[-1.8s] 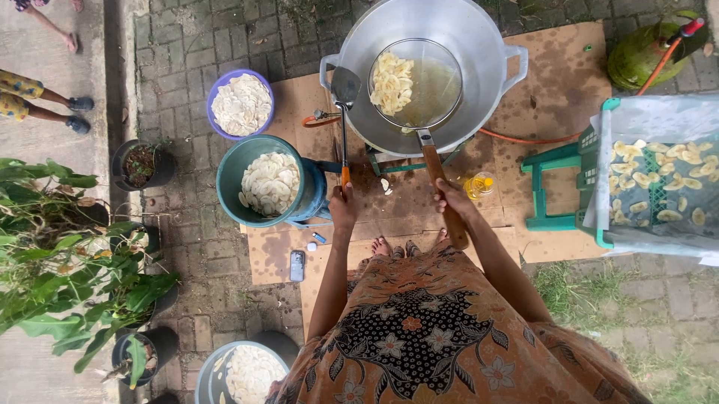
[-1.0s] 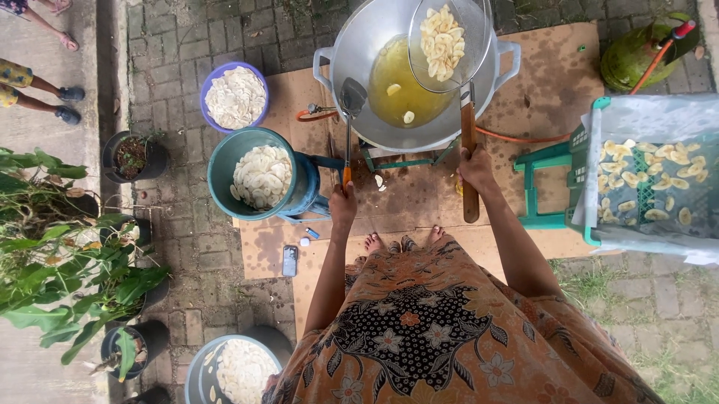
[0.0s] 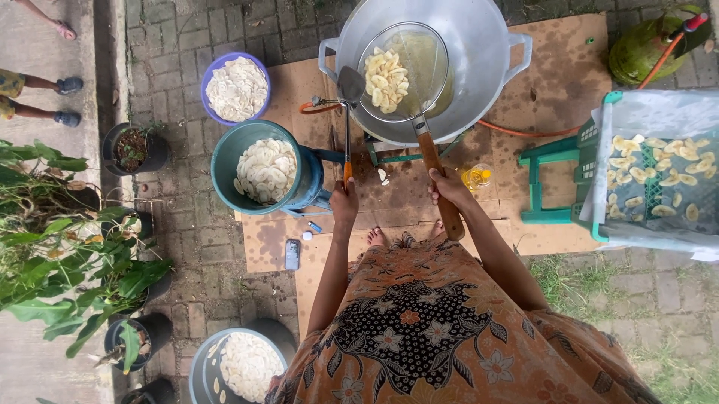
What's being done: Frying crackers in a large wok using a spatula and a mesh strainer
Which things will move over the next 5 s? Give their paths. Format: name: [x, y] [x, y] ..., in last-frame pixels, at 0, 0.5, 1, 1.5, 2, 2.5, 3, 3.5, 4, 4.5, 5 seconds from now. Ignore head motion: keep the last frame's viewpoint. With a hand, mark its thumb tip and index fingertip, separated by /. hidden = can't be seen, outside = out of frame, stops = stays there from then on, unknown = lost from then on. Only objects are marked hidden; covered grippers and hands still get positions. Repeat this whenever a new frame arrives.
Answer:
metal spatula with orange handle: [347, 126] [353, 123] [359, 122] [355, 123] [357, 124] [352, 125] [349, 123] [345, 114] [357, 112] [380, 108] [379, 101]
mesh strainer with wooden handle: [417, 114] [486, 85] [464, 102] [458, 112] [491, 78] [478, 84] [446, 106] [428, 109] [440, 107] [451, 104] [450, 104]
batch of yellow fried crackers: [385, 80] [457, 43] [431, 76] [427, 76] [461, 35] [453, 51] [417, 70] [410, 65] [427, 67] [422, 72] [428, 68]
left hand: [350, 177]/[349, 187] [351, 174]/[351, 186] [357, 174]/[357, 186] [354, 173]/[354, 185] [355, 177]/[355, 188] [353, 179]/[350, 189] [349, 177]/[347, 187] [345, 173]/[347, 182] [359, 175]/[361, 183] [384, 178]/[381, 180] [377, 175]/[377, 177]
right hand: [431, 169]/[431, 176] [489, 156]/[494, 160] [476, 162]/[483, 165] [469, 167]/[465, 174] [488, 147]/[491, 153] [478, 151]/[484, 153] [454, 162]/[450, 168] [440, 168]/[434, 174] [451, 164]/[447, 171] [466, 168]/[462, 172] [472, 166]/[464, 171]

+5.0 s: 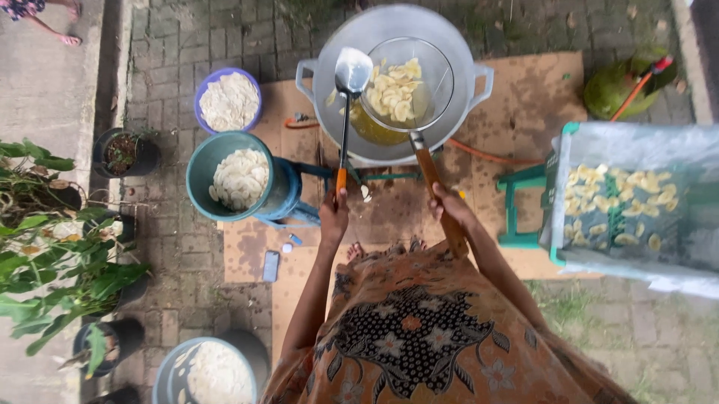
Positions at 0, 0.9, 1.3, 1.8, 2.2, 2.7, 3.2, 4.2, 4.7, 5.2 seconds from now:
metal spatula with orange handle: [346, 119] [313, 138] [305, 144] [300, 129] [326, 136] [326, 139] [322, 140] [322, 144] [330, 148] [339, 148]
mesh strainer with wooden handle: [415, 126] [410, 126] [378, 134] [406, 111] [445, 115] [443, 112] [418, 122] [386, 126] [393, 128] [397, 126]
batch of yellow fried crackers: [394, 91] [390, 92] [350, 105] [386, 65] [419, 77] [406, 97] [387, 83] [376, 84] stops
left hand: [340, 188]/[343, 191] [308, 195]/[308, 203] [301, 199]/[300, 207] [297, 194]/[300, 200] [317, 194]/[319, 200] [328, 198]/[329, 206] [329, 201]/[337, 207] [311, 206]/[321, 213] [317, 216]/[327, 218] [335, 217]/[343, 220]
right hand: [433, 184]/[428, 190] [414, 175]/[420, 183] [385, 190]/[388, 197] [408, 176]/[401, 181] [457, 176]/[460, 182] [478, 163]/[483, 167] [447, 184]/[443, 192] [403, 188]/[399, 193] [404, 191]/[399, 200] [414, 188]/[409, 193]

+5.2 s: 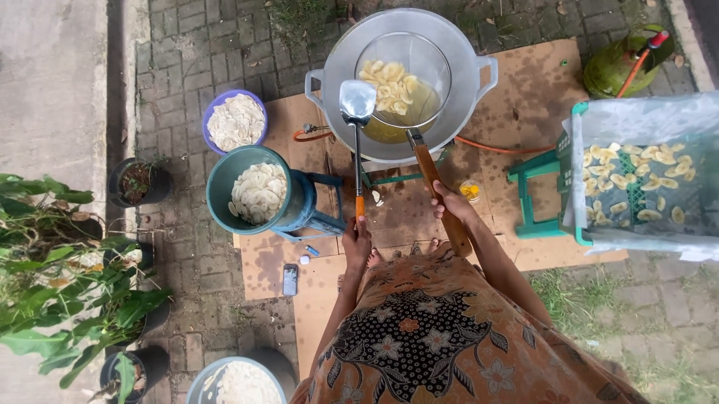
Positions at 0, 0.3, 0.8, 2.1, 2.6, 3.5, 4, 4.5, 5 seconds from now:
metal spatula with orange handle: [358, 149] [362, 148] [371, 143] [344, 143] [341, 153] [353, 154] [362, 151] [372, 146] [363, 142]
mesh strainer with wooden handle: [412, 122] [415, 123] [421, 122] [412, 121] [413, 122] [413, 123] [418, 124] [428, 117] [424, 108]
batch of yellow fried crackers: [389, 86] [400, 88] [410, 88] [389, 86] [393, 73] [399, 70] [399, 76] [403, 78] [392, 59]
left hand: [360, 217]/[368, 220] [368, 216]/[376, 220] [376, 216]/[383, 216] [340, 215]/[351, 217] [333, 225]/[344, 226] [347, 228]/[358, 229] [362, 226]/[373, 226] [379, 222]/[389, 223] [373, 218]/[383, 217]
right hand: [436, 181]/[430, 187] [447, 179]/[441, 189] [459, 174]/[454, 183] [428, 185]/[423, 192] [421, 198]/[415, 202] [426, 200]/[420, 210] [438, 185]/[433, 197] [453, 182]/[448, 194] [455, 183]/[450, 194]

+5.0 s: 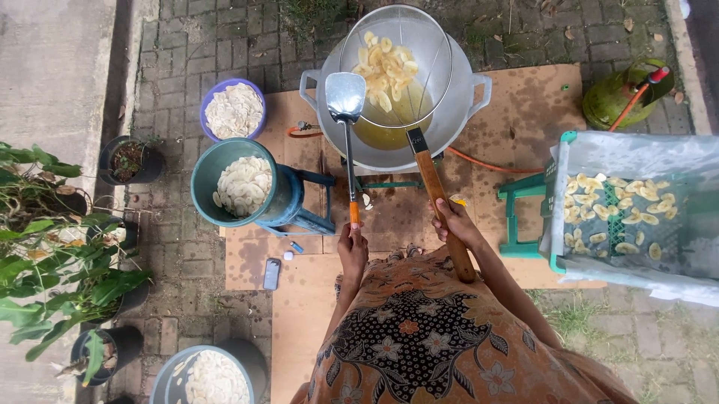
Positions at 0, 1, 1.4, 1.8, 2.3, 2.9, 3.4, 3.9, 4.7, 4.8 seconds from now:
metal spatula with orange handle: [349, 148] [329, 149] [325, 149] [323, 149] [323, 151] [321, 148] [318, 150] [327, 161] [335, 148] [338, 144]
mesh strainer with wooden handle: [413, 121] [390, 130] [392, 138] [398, 131] [400, 122] [392, 110] [394, 101] [394, 137] [402, 98] [403, 90]
batch of yellow fried crackers: [386, 70] [378, 95] [385, 102] [384, 97] [385, 74] [379, 37] [380, 34] [382, 93] [385, 27] [384, 23]
left hand: [352, 225]/[362, 225] [318, 224]/[330, 224] [311, 226]/[323, 225] [311, 225]/[325, 225] [312, 231]/[325, 229] [312, 233]/[323, 232] [311, 236]/[323, 233] [316, 244]/[329, 243] [320, 236]/[330, 232] [324, 233]/[335, 230]
right hand: [437, 198]/[431, 209] [393, 190]/[387, 199] [406, 198]/[400, 208] [404, 191]/[398, 200] [402, 199]/[404, 205] [401, 202]/[396, 210] [398, 201]/[396, 208] [399, 219]/[399, 225] [407, 200]/[406, 208] [409, 195]/[407, 204]

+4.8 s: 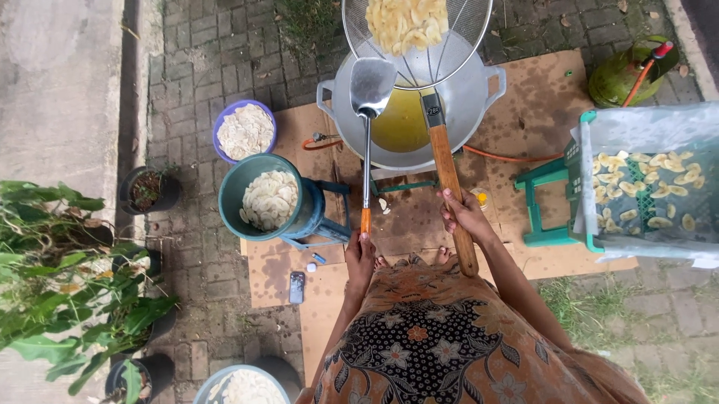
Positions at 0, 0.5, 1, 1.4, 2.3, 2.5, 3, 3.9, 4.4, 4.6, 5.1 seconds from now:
metal spatula with orange handle: [367, 146] [375, 140] [373, 140] [366, 138] [351, 141] [350, 148] [353, 145] [368, 134] [374, 133] [376, 135] [356, 141]
mesh strainer with wooden handle: [429, 85] [428, 106] [425, 129] [420, 107] [421, 127] [429, 98] [424, 125] [441, 102] [438, 102] [433, 133] [424, 123]
batch of yellow fried crackers: [407, 24] [407, 55] [408, 92] [396, 41] [407, 85] [409, 88] [414, 93] [426, 53] [419, 58] [419, 88] [413, 68]
left hand: [362, 234]/[372, 231] [380, 226]/[389, 222] [378, 226]/[388, 222] [366, 225]/[377, 223] [341, 229]/[352, 228] [339, 227]/[349, 225] [343, 223]/[353, 220] [367, 224]/[377, 221] [373, 222]/[383, 218] [373, 224]/[385, 221] [349, 231]/[360, 227]
right hand: [445, 188]/[443, 197] [448, 193]/[450, 202] [445, 203]/[447, 211] [437, 197]/[436, 203] [430, 205]/[425, 213] [434, 190]/[429, 198] [431, 205]/[428, 212] [453, 190]/[450, 197] [453, 185]/[450, 195] [448, 199]/[445, 208] [433, 198]/[432, 207]

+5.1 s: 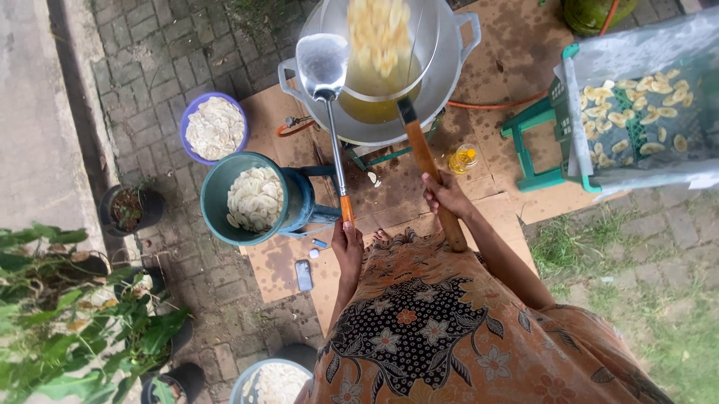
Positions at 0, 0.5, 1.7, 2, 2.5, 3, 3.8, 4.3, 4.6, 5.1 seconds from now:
metal spatula with orange handle: [333, 127] [331, 121] [481, 95] [503, 96] [481, 96] [498, 95] [493, 98] [499, 98] [508, 95] [517, 101]
mesh strainer with wooden handle: [401, 93] [417, 94] outside outside outside outside outside outside outside outside
batch of yellow fried crackers: [379, 34] [402, 26] outside outside outside outside outside outside outside outside
left hand: [344, 223]/[354, 217] [332, 216]/[344, 212] [460, 190]/[468, 191] [480, 192]/[489, 193] [464, 191]/[471, 191] [476, 190]/[483, 191] [473, 192]/[481, 192] [476, 192]/[484, 193] [484, 191]/[491, 192] [488, 193]/[493, 197]
right hand: [424, 172]/[424, 181] [429, 184]/[428, 194] [700, 247]/[675, 252] outside/[694, 258] outside/[697, 251] outside outside outside outside outside

